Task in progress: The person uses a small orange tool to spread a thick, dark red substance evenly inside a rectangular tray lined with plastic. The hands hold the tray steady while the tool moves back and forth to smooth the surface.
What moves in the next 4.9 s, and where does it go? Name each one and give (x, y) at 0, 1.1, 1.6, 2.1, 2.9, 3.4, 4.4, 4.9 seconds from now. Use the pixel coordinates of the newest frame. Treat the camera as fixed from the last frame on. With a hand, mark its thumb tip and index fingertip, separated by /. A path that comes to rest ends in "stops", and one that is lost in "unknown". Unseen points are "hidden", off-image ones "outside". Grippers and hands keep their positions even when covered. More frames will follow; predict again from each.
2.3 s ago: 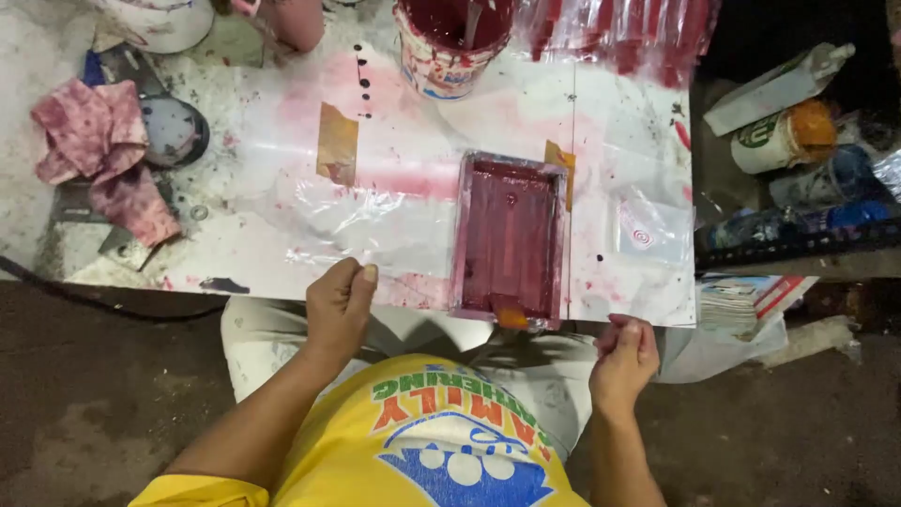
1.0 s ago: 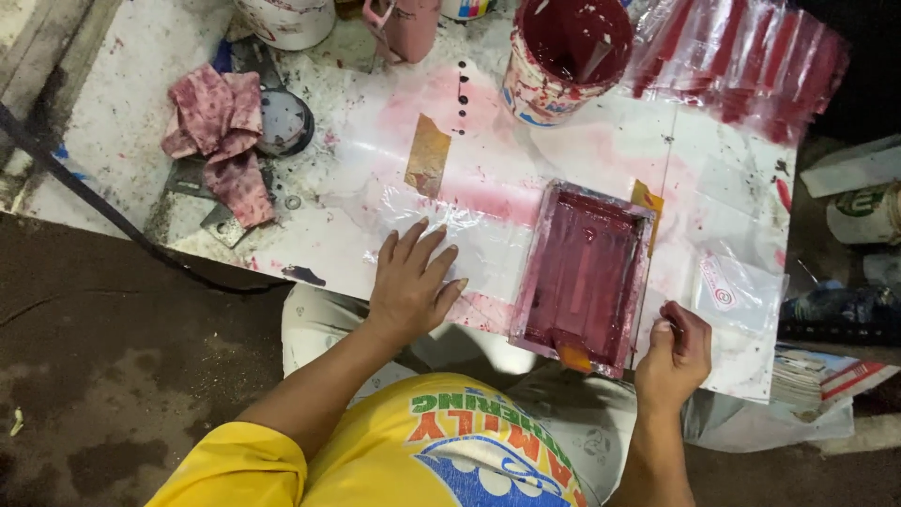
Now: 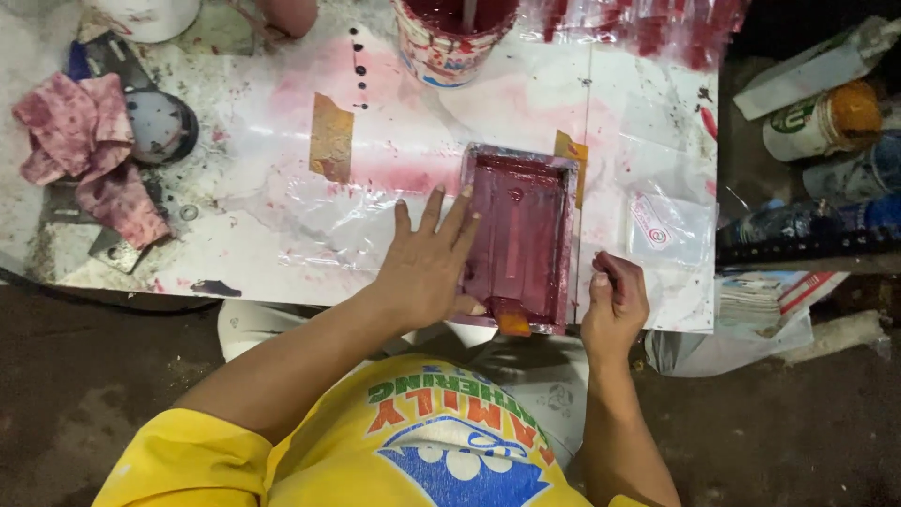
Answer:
small orange squeegee: (511, 320) (511, 320) (510, 313) (509, 311) (535, 198) (525, 175) stops
left hand: (477, 311)/(473, 222) (470, 327)/(467, 221) stops
right hand: (601, 272)/(602, 255) (612, 272)/(607, 257) (500, 333)/(503, 317) (504, 330)/(507, 318) (543, 202)/(546, 190) (529, 178)/(530, 171) (536, 177)/(542, 174) (529, 179)/(535, 174)

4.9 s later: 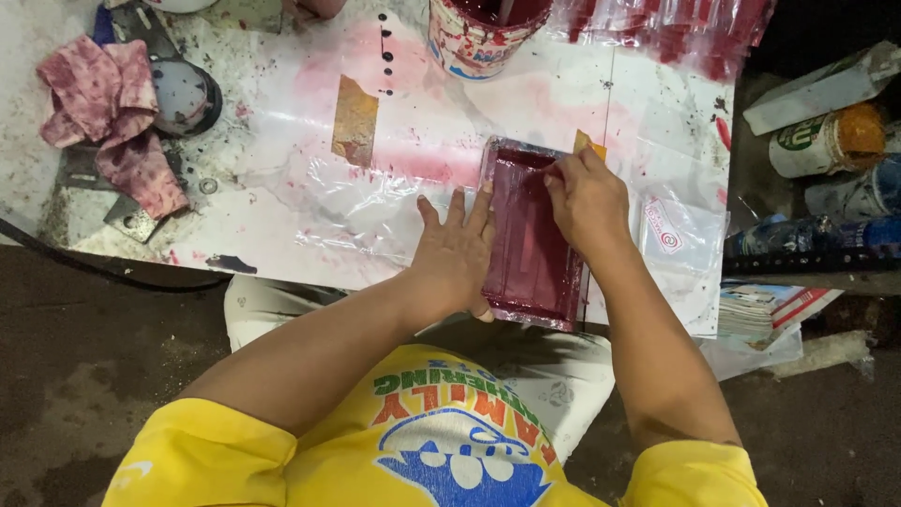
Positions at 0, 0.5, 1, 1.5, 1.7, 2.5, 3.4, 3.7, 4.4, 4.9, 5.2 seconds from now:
small orange squeegee: (548, 173) (545, 172) (543, 179) (541, 182) (542, 187) (542, 184) (530, 277) (530, 285) (558, 222) (563, 180) (543, 183)
right hand: (548, 178)/(555, 173) (548, 174)/(555, 168) (552, 184)/(556, 180) (549, 188)/(551, 184) (547, 186)/(550, 183) (549, 189)/(552, 186) (532, 282)/(538, 284) (533, 286)/(536, 288) (548, 224)/(561, 223) (560, 182)/(568, 173) (545, 193)/(548, 182)

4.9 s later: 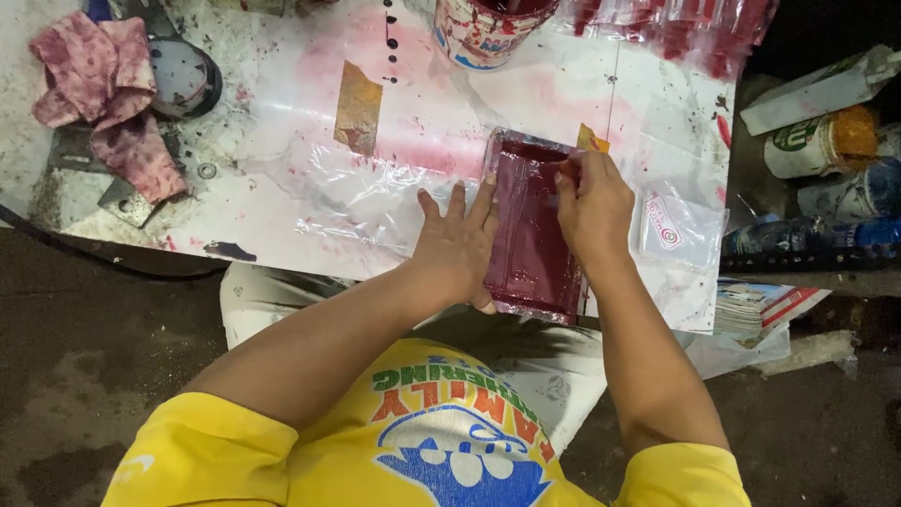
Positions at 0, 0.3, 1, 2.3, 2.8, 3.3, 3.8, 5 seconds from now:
small orange squeegee: (566, 173) (546, 176) (543, 179) (557, 184) (548, 177) (539, 255) (554, 231) (539, 159)
right hand: (563, 175)/(571, 166) (547, 186)/(550, 175) (547, 187)/(548, 180) (551, 190)/(560, 175) (553, 185)/(554, 172) (545, 256)/(550, 264) (570, 221)/(572, 208) (544, 163)/(545, 153)

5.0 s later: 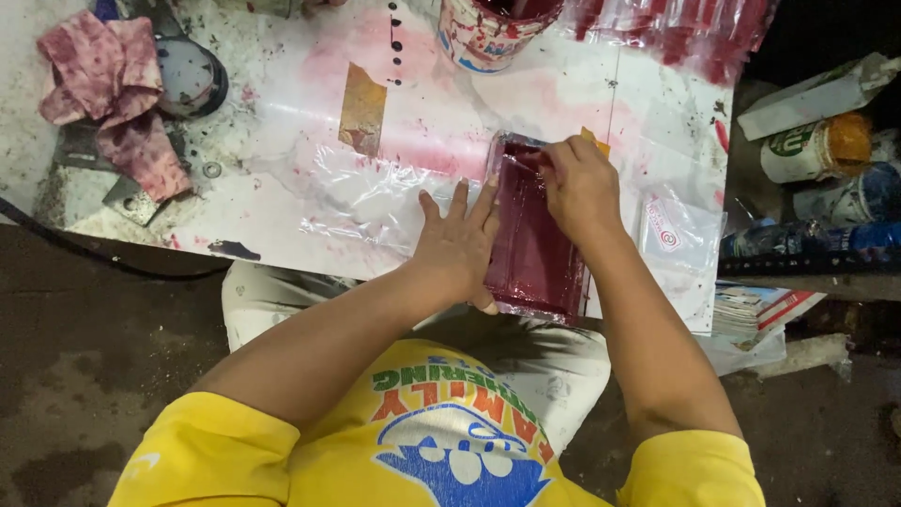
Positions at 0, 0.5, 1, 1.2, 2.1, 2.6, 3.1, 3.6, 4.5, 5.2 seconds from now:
small orange squeegee: (539, 161) (523, 153) (527, 293) (541, 260) (564, 182) (531, 164) (515, 179) (507, 291) (563, 202) (562, 193)
left hand: (489, 313)/(495, 211) (489, 311)/(494, 209) (490, 313)/(495, 208) (490, 312)/(493, 210) (489, 315)/(493, 212) (491, 315)/(495, 209) (495, 316)/(504, 191) (493, 314)/(501, 196) (494, 315)/(494, 206) (492, 316)/(495, 207)
right hand: (544, 165)/(546, 155) (535, 153)/(537, 160) (529, 298)/(529, 299) (547, 259)/(549, 248) (559, 188)/(566, 174) (538, 167)/(539, 153) (522, 195)/(524, 194) (510, 288)/(515, 294) (560, 207)/(565, 192) (571, 196)/(574, 186)

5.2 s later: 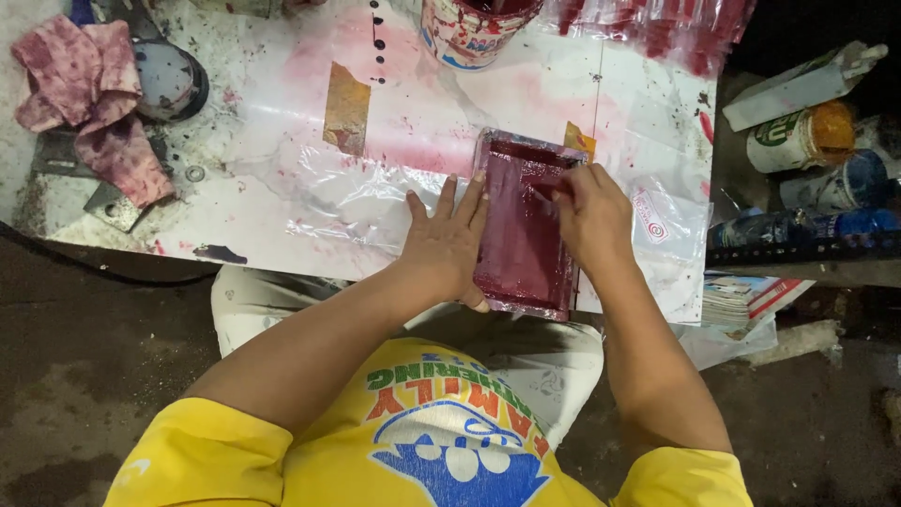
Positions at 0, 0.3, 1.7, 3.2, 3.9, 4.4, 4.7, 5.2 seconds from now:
small orange squeegee: (550, 189) (537, 176) (551, 176) (541, 244) (538, 178) (556, 176) (562, 174) (528, 165)
right hand: (559, 191)/(562, 182) (542, 179)/(542, 176) (542, 182)/(550, 166) (552, 235)/(555, 217) (530, 186)/(539, 176) (551, 183)/(555, 167) (562, 178)/(568, 155) (532, 167)/(534, 165)

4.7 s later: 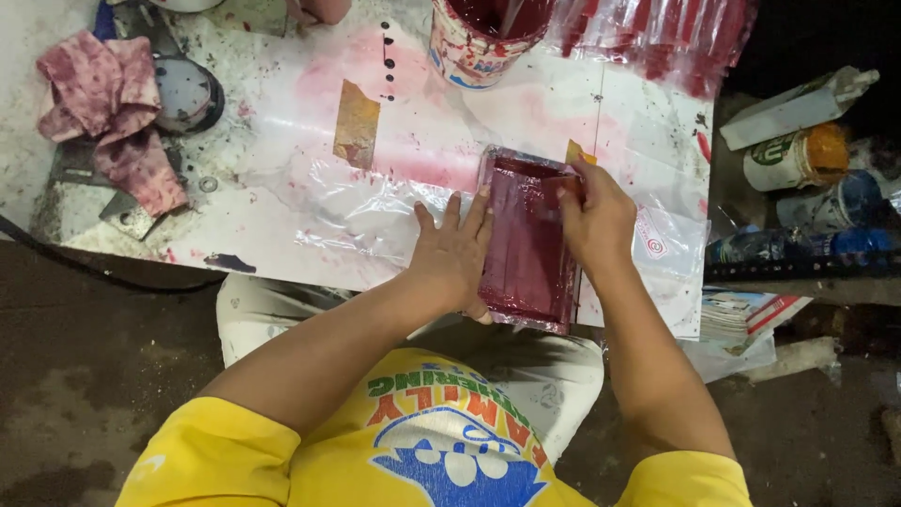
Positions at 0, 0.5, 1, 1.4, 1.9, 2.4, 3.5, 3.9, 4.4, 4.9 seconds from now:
small orange squeegee: (565, 189) (531, 179) (525, 302) (551, 228) (546, 191) (551, 193) (527, 286) (535, 292) (554, 190) (554, 186)
right hand: (564, 193)/(571, 171) (535, 182)/(537, 180) (528, 302)/(532, 308) (563, 221)/(564, 207) (544, 196)/(551, 184) (550, 195)/(556, 183) (531, 292)/(533, 294) (530, 293)/(532, 283) (557, 188)/(566, 176) (547, 189)/(556, 178)

